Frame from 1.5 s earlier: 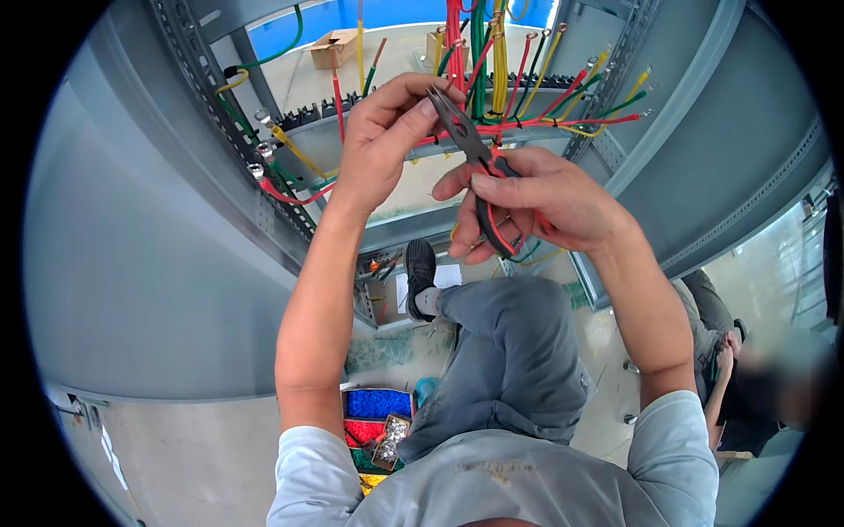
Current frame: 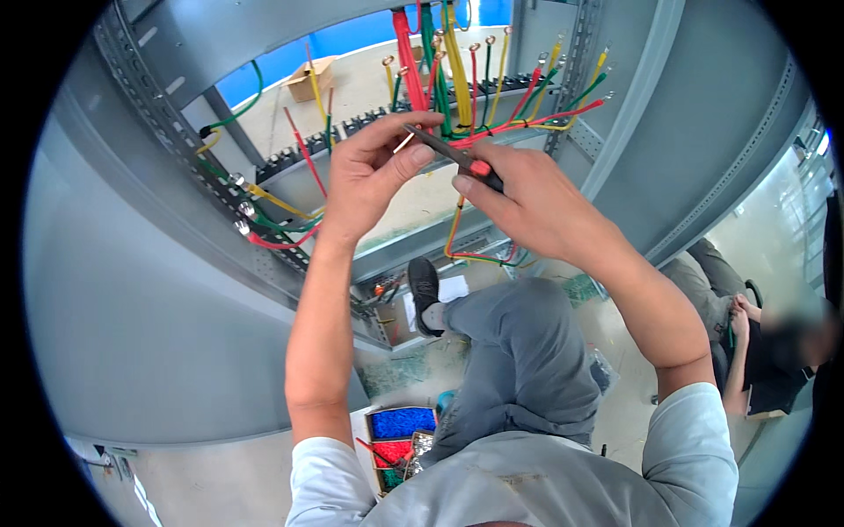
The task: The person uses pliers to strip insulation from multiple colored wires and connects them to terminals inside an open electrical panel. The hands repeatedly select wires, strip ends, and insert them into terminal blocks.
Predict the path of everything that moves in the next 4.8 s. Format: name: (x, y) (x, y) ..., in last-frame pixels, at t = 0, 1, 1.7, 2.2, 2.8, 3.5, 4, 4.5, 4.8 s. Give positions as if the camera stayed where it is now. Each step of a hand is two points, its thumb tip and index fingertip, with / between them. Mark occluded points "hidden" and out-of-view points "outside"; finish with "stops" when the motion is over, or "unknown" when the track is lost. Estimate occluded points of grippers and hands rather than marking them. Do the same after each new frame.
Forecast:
red and black needle-nose pliers: (472, 165) (443, 203) (487, 176) (474, 111) (478, 97) (388, 207) (438, 193) (483, 281) (459, 139)
red wire: (434, 86) (426, 105) (420, 97) (424, 127) (413, 133) (399, 142) (372, 156) (373, 148) (374, 156)
left hand: (431, 152)/(435, 118) (402, 161)/(418, 145) (398, 124)/(409, 97) (417, 103)/(420, 76) (419, 97)/(424, 73) (353, 149)/(368, 112) (359, 103)/(375, 83) (358, 98)/(373, 80) (366, 98)/(376, 82)
right hand: (463, 184)/(476, 175) (424, 233)/(452, 250) (479, 192)/(487, 197) (506, 128)/(505, 104) (502, 119)/(506, 104) (374, 222)/(386, 263) (416, 208)/(419, 229) (478, 301)/(470, 284) (466, 164)/(480, 152)

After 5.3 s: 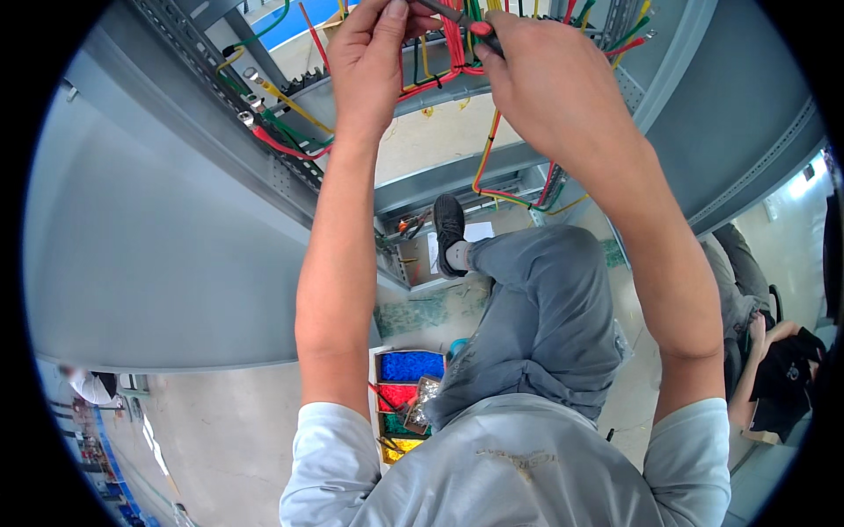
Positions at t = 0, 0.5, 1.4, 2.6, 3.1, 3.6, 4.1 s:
red and black needle-nose pliers: (475, 26) (466, 19) (490, 164) (494, 251) (501, 247) (486, 258) (489, 263)
red wire: (401, 69) (398, 65) (392, 60) (402, 45) stops
left hand: (397, 4)/outside (406, 9)/outside outside (381, 18)/(327, 6) (371, 15)/(380, 20) (366, 13)/(384, 30) (367, 18)/(384, 26)
right hand: (486, 46)/(505, 41) (485, 40)/(491, 35) (477, 180)/(471, 189) (491, 258)/(481, 260) (491, 256)/(483, 257) (481, 266)/(472, 268) (484, 270)/(473, 269)

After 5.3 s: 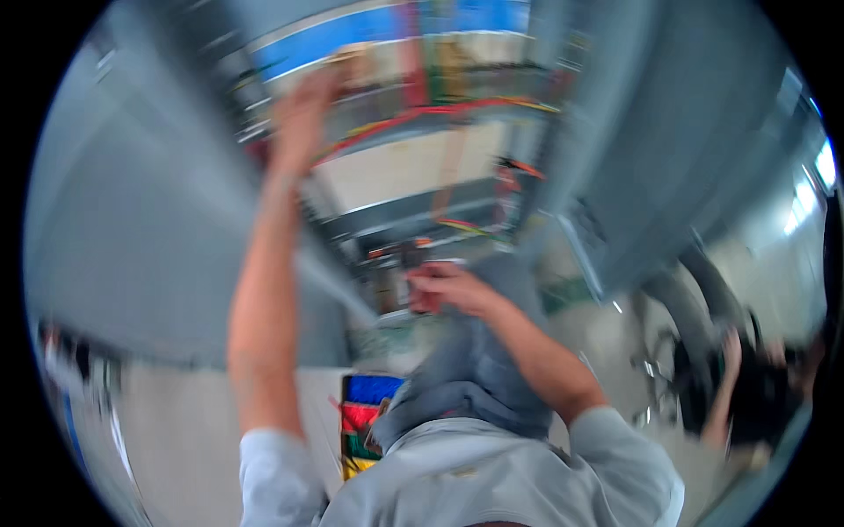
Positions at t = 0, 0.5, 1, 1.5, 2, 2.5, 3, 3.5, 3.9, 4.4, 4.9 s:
red and black needle-nose pliers: (413, 270) (448, 253) (431, 204) (402, 154) (405, 117) (411, 113) (410, 114) (424, 122) (455, 130) (435, 129) (430, 131)
yellow wire: hidden (361, 107) (369, 101) (370, 103) (371, 105) (370, 116) (382, 85) (391, 89) (405, 98) (405, 97) (398, 94)
left hand: (363, 92)/(367, 76) (341, 66)/(357, 66) (349, 68)/(364, 64) (329, 81)/(342, 70) (375, 78)/(401, 68) (385, 82)/(408, 71) (393, 88)/(413, 76) (404, 101)/(418, 88) (424, 110)/(434, 88) (406, 110)/(420, 89) (391, 102)/(416, 91)
right hand: (437, 278)/(428, 277) (434, 260)/(431, 268) (418, 215)/(420, 232) (382, 173)/(374, 184) (397, 120)/(380, 139) (402, 119)/(387, 141) (407, 121)/(390, 149) (408, 130)/(414, 158) (446, 140)/(458, 132) (429, 138)/(444, 130) (426, 139)/(439, 130)

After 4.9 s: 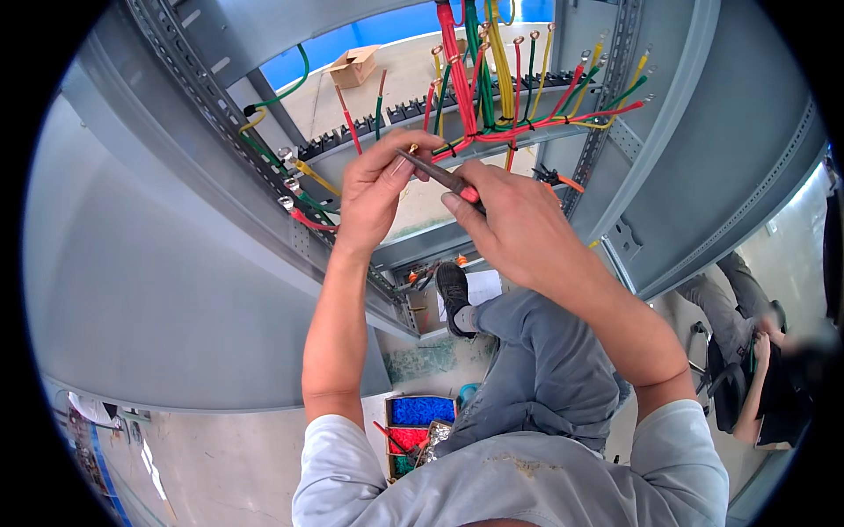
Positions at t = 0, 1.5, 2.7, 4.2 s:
red and black needle-nose pliers: (460, 188) (438, 215) (475, 171) (471, 121)
yellow wire: (417, 152) (394, 172) (390, 118) (426, 112)
left hand: (410, 164)/(435, 140) (397, 181)/(418, 162) (388, 121)/(400, 92) (419, 96)/(418, 75)
right hand: (459, 201)/(469, 183) (421, 235)/(437, 246) (462, 193)/(461, 180) (462, 153)/(476, 148)

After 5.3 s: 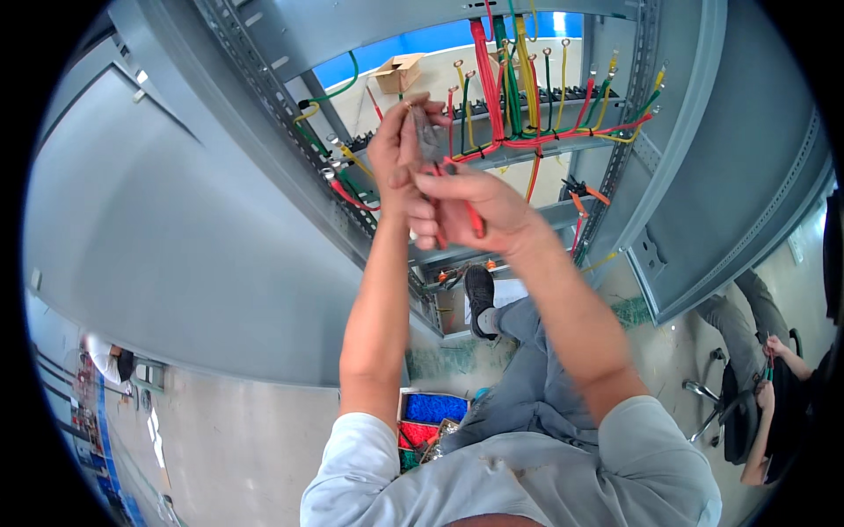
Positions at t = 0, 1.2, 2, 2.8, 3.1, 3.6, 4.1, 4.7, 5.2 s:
red and black needle-nose pliers: (433, 161) (468, 125) (451, 124) (493, 317) (495, 325) (506, 318) (505, 272) (460, 183) (460, 187)
yellow wire: (417, 129) (423, 163) (411, 130) (419, 148) (421, 145) (405, 109) stops
green wire: (401, 92) (401, 92) (401, 92) hidden hidden hidden (408, 123) (419, 145) (414, 158)
left hand: (417, 113)/(424, 95) (419, 100)/(431, 83) (419, 105)/(433, 88) (400, 88)/(415, 79) (396, 89)/(412, 80) (418, 148)/(396, 126) (416, 124)/(417, 104) (421, 142)/(436, 125) (420, 160)/(440, 141)
right hand: (421, 180)/(396, 181) (476, 148)/(494, 150) (444, 156)/(470, 165) (486, 321)/(481, 328) (487, 334)/(488, 340) (498, 322)/(498, 331) (493, 289)/(489, 287) (453, 184)/(442, 217) (464, 189)/(444, 228)

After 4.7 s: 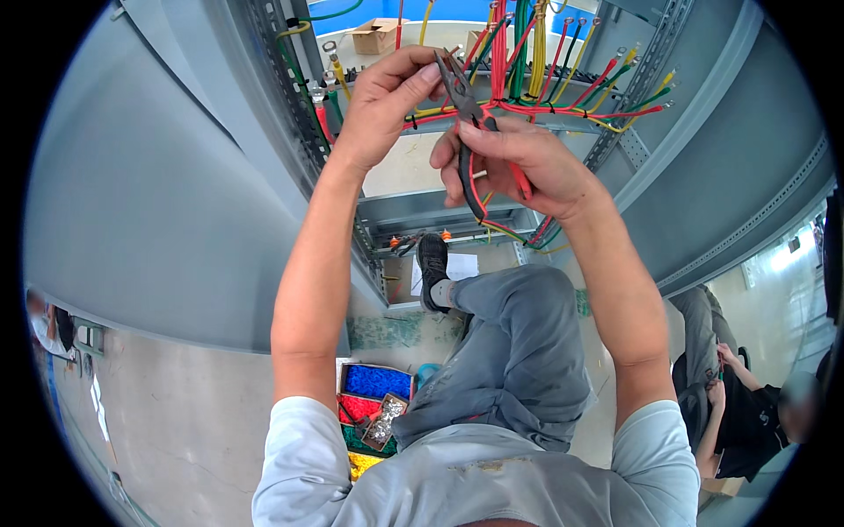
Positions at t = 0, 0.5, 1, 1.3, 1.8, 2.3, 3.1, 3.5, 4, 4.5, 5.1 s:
red and black needle-nose pliers: (473, 121) (477, 123) (509, 126) (496, 137) (485, 133) (464, 147) (521, 109) (512, 70) (515, 66) (484, 81) (444, 106)
green wire: (439, 69) (440, 80) (448, 90) (440, 91) (438, 94) (432, 94) (443, 47) (461, 39) (460, 36) (437, 39) (415, 63)
left hand: (433, 71)/(450, 60) (434, 86)/(455, 75) (476, 105)/(483, 78) (466, 107)/(480, 78) (457, 112)/(479, 82) (443, 101)/(465, 83) (448, 50)/(460, 30) (465, 47)/(474, 25) (465, 45)/(473, 20) (441, 49)/(447, 21) (416, 67)/(433, 43)
right hand: (467, 120)/(442, 157) (481, 127)/(449, 168) (492, 141)/(506, 142) (489, 151)/(500, 147) (482, 151)/(494, 147) (435, 175)/(452, 189) (509, 121)/(525, 130) (532, 90)/(538, 84) (540, 88)/(545, 86) (463, 108)/(487, 125) (433, 118)/(442, 162)

